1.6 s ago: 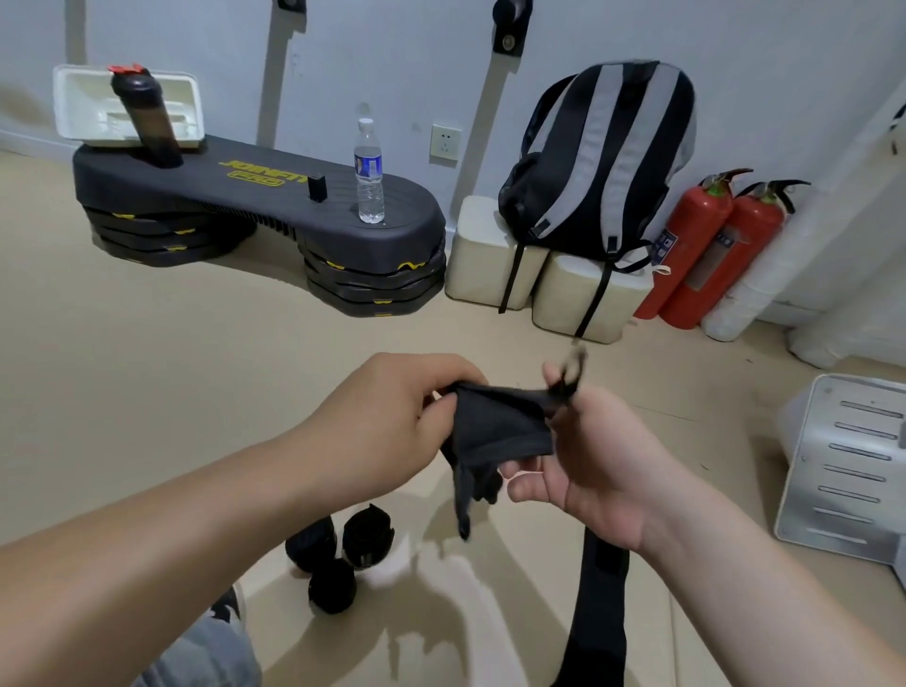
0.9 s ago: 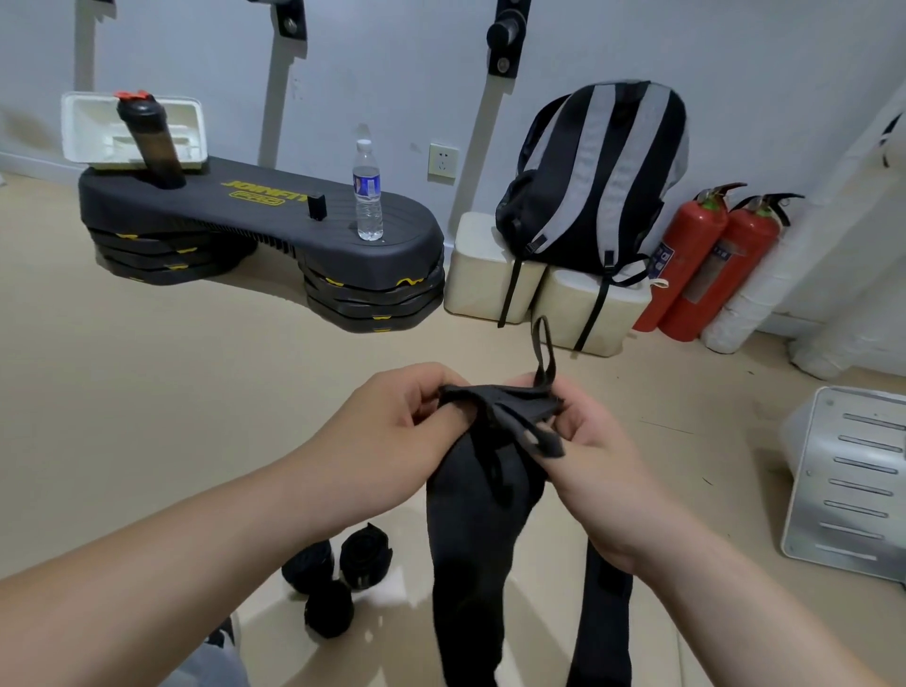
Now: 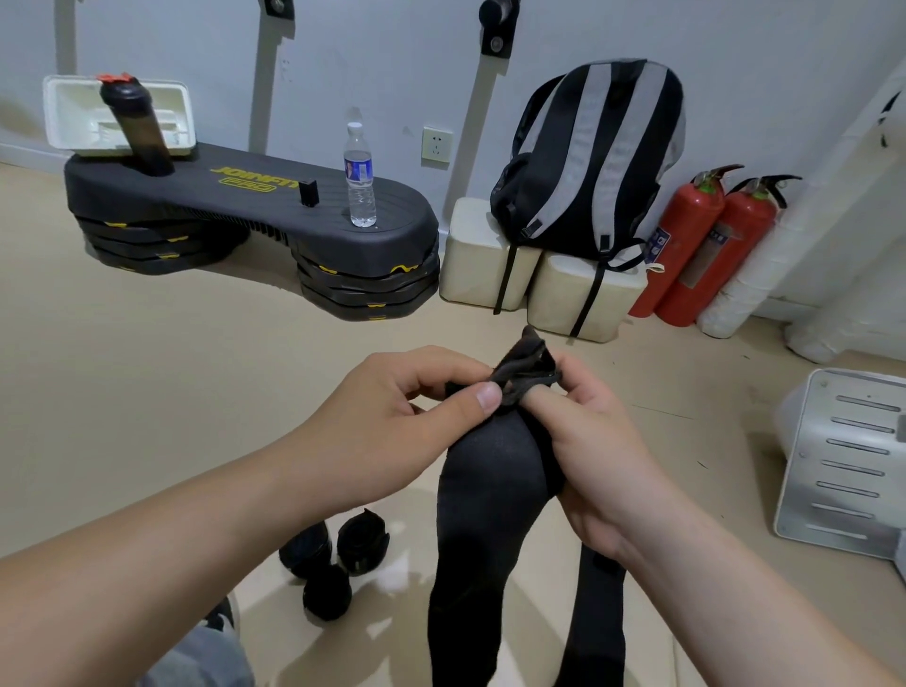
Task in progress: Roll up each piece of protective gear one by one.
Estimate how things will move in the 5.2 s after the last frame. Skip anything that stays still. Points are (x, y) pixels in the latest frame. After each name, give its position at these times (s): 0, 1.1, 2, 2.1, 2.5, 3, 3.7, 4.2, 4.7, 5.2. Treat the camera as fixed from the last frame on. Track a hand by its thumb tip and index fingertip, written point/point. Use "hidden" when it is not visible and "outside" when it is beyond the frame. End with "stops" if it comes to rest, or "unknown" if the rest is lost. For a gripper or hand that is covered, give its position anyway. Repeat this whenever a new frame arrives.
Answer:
black wrist wrap with yellow XUEYING logo: (486, 489) (466, 495) (465, 488) (465, 489) (466, 455) (474, 483) (470, 473) (487, 478) (474, 471) (489, 468)
left hand: (480, 389)/(500, 394) (473, 398)/(484, 373) (474, 416)/(492, 415) (469, 414)/(474, 422) (458, 386)/(479, 369) (499, 370)/(510, 381) (482, 400)/(492, 393) (477, 394)/(497, 360) (465, 339)/(504, 385) (504, 365)/(501, 394)
right hand: (504, 396)/(497, 372) (499, 409)/(472, 385) (496, 410)/(466, 383) (496, 411)/(464, 384) (490, 395)/(481, 354) (502, 404)/(516, 399) (489, 418)/(496, 385) (506, 388)/(483, 383) (503, 401)/(491, 388) (503, 388)/(495, 383)

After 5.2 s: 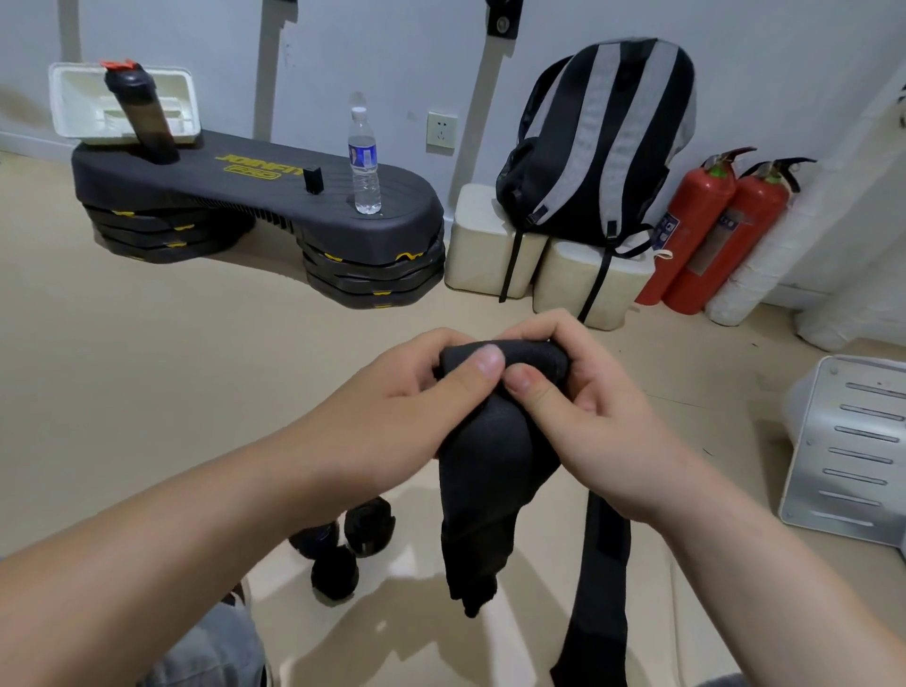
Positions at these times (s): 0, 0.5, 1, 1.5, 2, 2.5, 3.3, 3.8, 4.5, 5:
black wrist wrap with yellow XUEYING logo: (491, 446) (478, 454) (483, 440) (484, 451) (470, 437) (496, 429) (495, 429) (500, 454) (498, 441) (472, 465)
left hand: (505, 344)/(504, 374) (484, 366)/(505, 345) (493, 338)/(500, 373) (481, 362)/(473, 352) (480, 321)/(497, 385) (484, 331)/(485, 340) (496, 346)/(494, 348) (496, 407)/(507, 353) (493, 336)/(489, 350) (498, 394)/(513, 339)
right hand: (505, 368)/(497, 363) (518, 338)/(476, 391) (493, 393)/(503, 385) (505, 355)/(486, 378) (493, 396)/(485, 350) (508, 355)/(489, 347) (513, 341)/(491, 343) (527, 321)/(465, 362) (509, 336)/(476, 351) (537, 313)/(458, 359)

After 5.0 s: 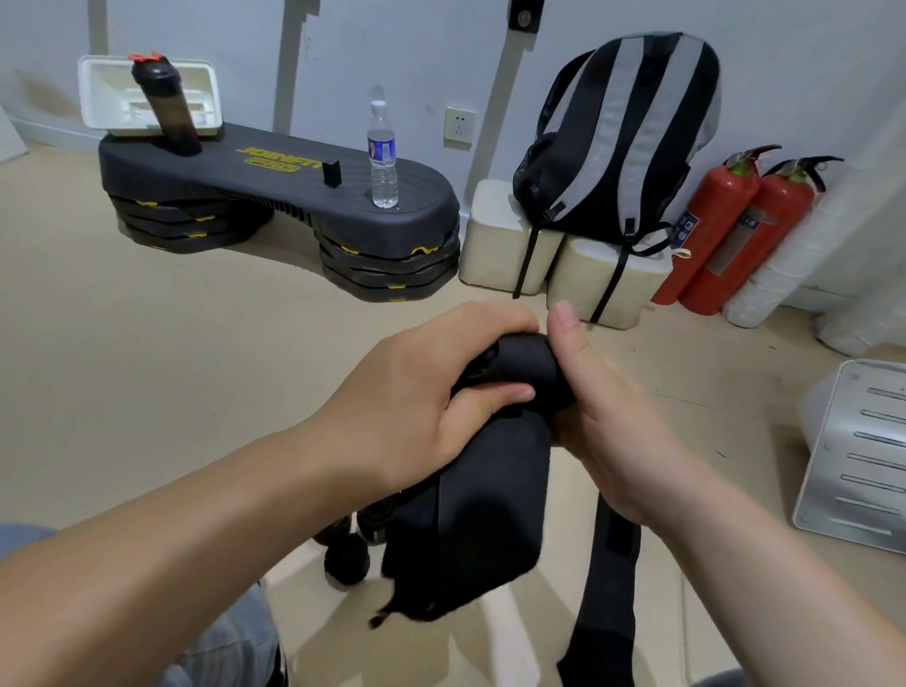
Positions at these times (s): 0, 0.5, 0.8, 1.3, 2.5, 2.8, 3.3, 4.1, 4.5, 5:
black wrist wrap with yellow XUEYING logo: (493, 453) (519, 425) (517, 415) (511, 425) (546, 387) (552, 377) (502, 405) (525, 374) (525, 347) (497, 384)
left hand: (520, 384)/(536, 331) (531, 345)/(513, 345) (524, 339)/(511, 334) (527, 382)/(519, 337) (528, 371)/(510, 402) (524, 410)/(482, 456) (503, 315)/(505, 352) (512, 423)/(514, 437) (501, 386)/(508, 418) (480, 311)/(514, 368)
right hand: (561, 306)/(479, 350) (517, 370)/(524, 321) (535, 331)/(489, 345) (551, 316)/(469, 359) (569, 310)/(520, 337) (593, 307)/(550, 320) (493, 388)/(504, 338) (530, 340)/(515, 340) (522, 360)/(530, 318) (488, 429)/(499, 351)

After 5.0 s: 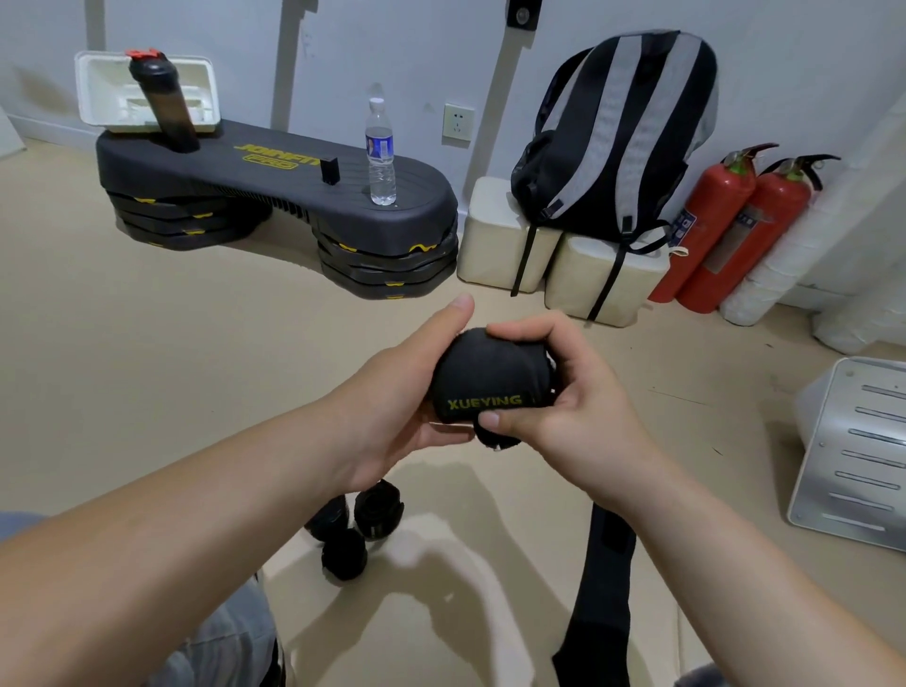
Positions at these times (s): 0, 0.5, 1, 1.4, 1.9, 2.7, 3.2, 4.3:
black wrist wrap with yellow XUEYING logo: (491, 378) (484, 420) (503, 506) (495, 541) (415, 547) (392, 554) stops
black wrist wrap with white logo: (607, 574) (607, 574) (607, 574) (607, 574) (607, 574) (609, 554) (609, 550) (551, 521)
left hand: (474, 306)/(509, 363) (479, 373)/(509, 399) (522, 534)/(508, 471) (496, 555)/(496, 514) (414, 561)/(415, 526) (529, 602)/(527, 592) (539, 613)/(539, 592) (528, 540)/(540, 554)
right hand: (482, 423)/(493, 345) (487, 456)/(487, 370) (517, 552)/(503, 470) (512, 553)/(501, 526) (475, 562)/(474, 555) (603, 627)/(603, 635) (590, 611)/(592, 615) (546, 547)/(528, 557)

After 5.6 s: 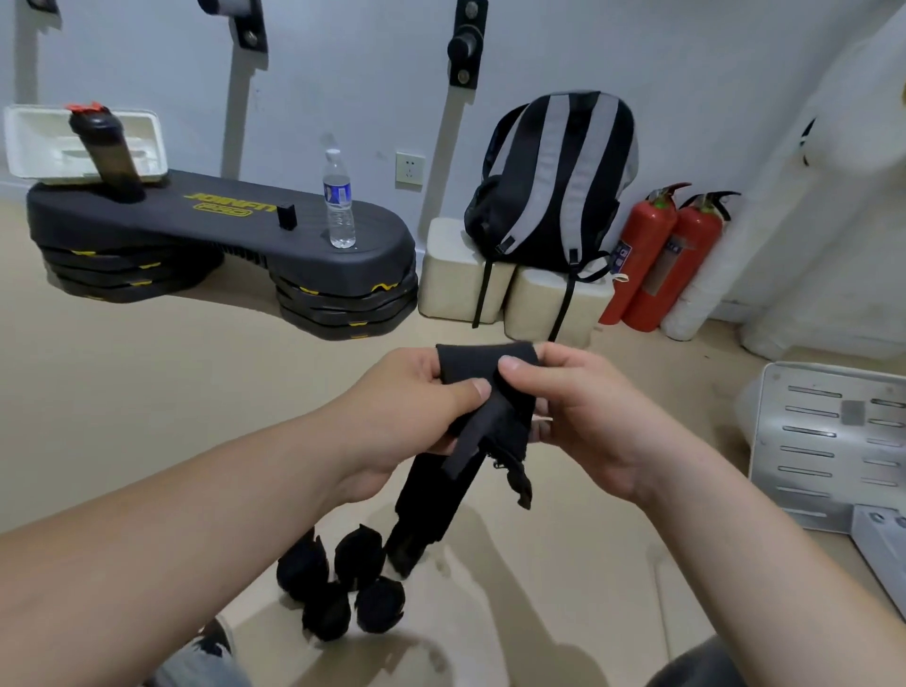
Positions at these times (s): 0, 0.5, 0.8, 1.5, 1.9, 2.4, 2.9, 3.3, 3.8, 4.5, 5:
black wrist wrap with white logo: (471, 432) (472, 421) (503, 411) (465, 426) (488, 457) (487, 448) (484, 448) (471, 472) (479, 447) (484, 455) (488, 431)
left hand: (480, 389)/(502, 379) (475, 360)/(442, 353) (489, 392)/(503, 354) (455, 363)/(477, 360) (467, 389)/(477, 382) (484, 400)/(488, 376) (488, 391)/(466, 371) (474, 371)/(474, 352) (462, 368)/(477, 365) (473, 363)/(487, 372) (470, 369)/(491, 358)
right hand: (503, 370)/(488, 370) (501, 359)/(482, 362) (502, 353)/(480, 362) (495, 375)/(512, 331) (486, 380)/(477, 373) (514, 364)/(497, 359) (496, 370)/(479, 357) (503, 373)/(491, 355) (496, 354)/(480, 350) (497, 370)/(498, 360) (500, 366)/(487, 358)

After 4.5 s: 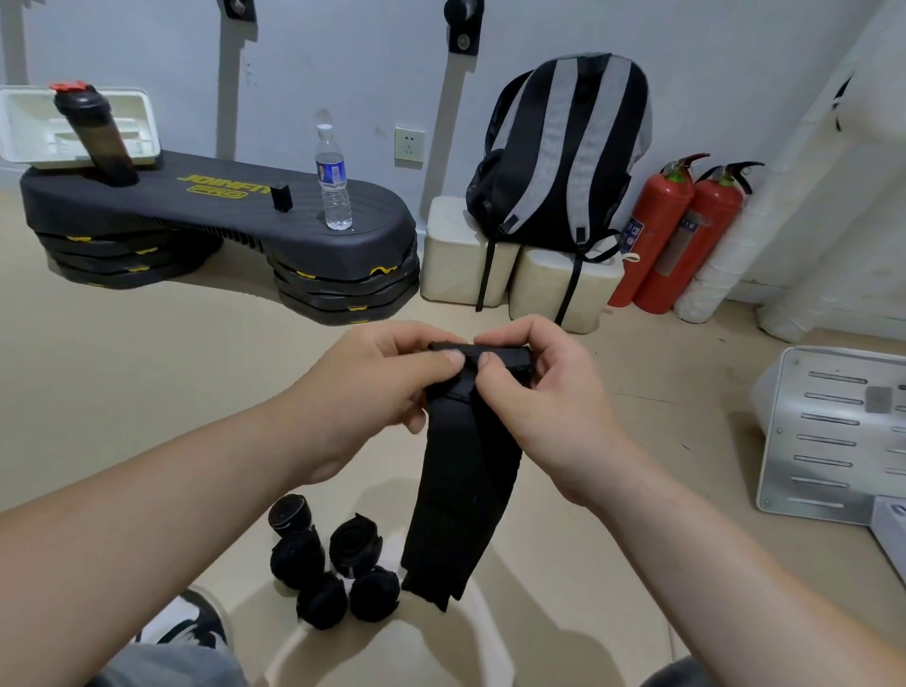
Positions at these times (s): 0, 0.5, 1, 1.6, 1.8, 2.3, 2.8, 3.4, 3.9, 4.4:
black wrist wrap with white logo: (467, 453) (471, 427) (468, 468) (454, 429) (458, 453) (468, 457) (456, 457) (475, 438) (479, 452) (453, 451)
left hand: (454, 355)/(469, 365) (450, 361)/(473, 349) (464, 370)/(479, 385) (442, 348)/(459, 344) (449, 361)/(464, 359) (456, 349)/(488, 372) (464, 374)/(482, 353) (472, 344)/(491, 375) (488, 369)/(480, 348) (458, 317)/(486, 359)
right hand: (481, 362)/(480, 351) (483, 357)/(471, 348) (482, 374)/(466, 359) (501, 373)/(477, 346) (492, 378)/(482, 353) (479, 384)/(480, 374) (485, 351)/(467, 352) (490, 373)/(482, 349) (509, 326)/(457, 353) (469, 377)/(468, 359)

